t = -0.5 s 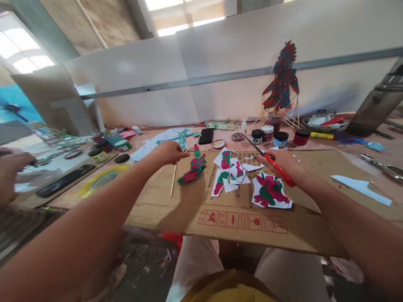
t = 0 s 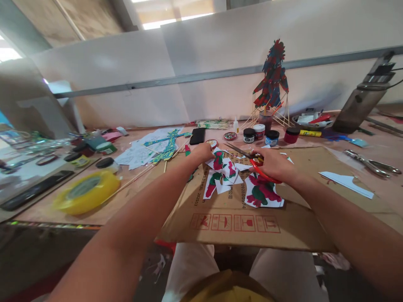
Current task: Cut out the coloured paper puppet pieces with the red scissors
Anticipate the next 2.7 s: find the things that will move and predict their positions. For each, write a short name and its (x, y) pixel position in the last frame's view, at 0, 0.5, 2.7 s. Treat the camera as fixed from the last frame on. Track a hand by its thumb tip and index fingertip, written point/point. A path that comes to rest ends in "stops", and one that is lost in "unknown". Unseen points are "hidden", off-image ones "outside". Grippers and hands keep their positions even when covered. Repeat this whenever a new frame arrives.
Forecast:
red-handled scissors: hidden (248, 168) (302, 160)
long green and magenta puppet piece on white paper: (218, 159) (219, 160) (214, 135)
left hand: (212, 161)/(212, 156) (214, 157)/(211, 158) (209, 142)/(204, 142)

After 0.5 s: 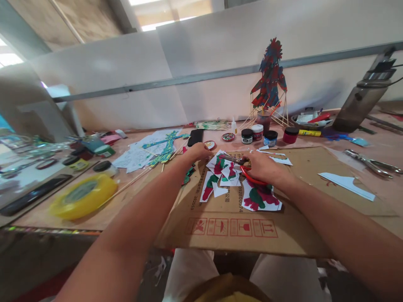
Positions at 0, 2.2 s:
red-handled scissors: (247, 169) (303, 161)
long green and magenta puppet piece on white paper: (218, 162) (210, 137)
left hand: (212, 158)/(209, 160) (206, 143)/(202, 144)
right hand: (245, 169)/(234, 160) (296, 155)/(290, 153)

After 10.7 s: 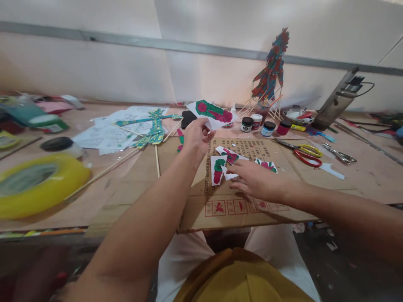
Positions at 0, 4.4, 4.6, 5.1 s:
red-handled scissors: (298, 150) (268, 131) stops
long green and magenta puppet piece on white paper: (212, 112) (232, 115) stops
left hand: (209, 120)/(203, 121) (239, 118)/(229, 124) (240, 119)/(230, 125) (241, 120)/(233, 124)
right hand: (232, 185)/(226, 180) (256, 135)/(250, 137) (256, 136)/(252, 139) (258, 135)/(252, 139)

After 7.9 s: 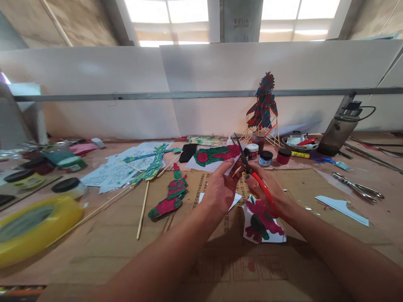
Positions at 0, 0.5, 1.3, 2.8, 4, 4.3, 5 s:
red-handled scissors: (249, 170) (250, 170) (250, 169) (266, 161) (248, 173) stops
long green and magenta puppet piece on white paper: (215, 156) (216, 156) (216, 156) (239, 158) (218, 146) (219, 150) (220, 154)
left hand: (234, 160)/(232, 159) (235, 160)/(232, 159) (235, 159)/(234, 159) (246, 172)/(239, 172) (226, 157)/(219, 158) (230, 159)/(224, 162) (232, 161)/(228, 162)
right hand: (241, 177)/(237, 170) (241, 175)/(236, 173) (242, 173)/(235, 171) (254, 166)/(250, 164) (240, 177)/(239, 180) (243, 175)/(237, 177) (241, 175)/(237, 175)

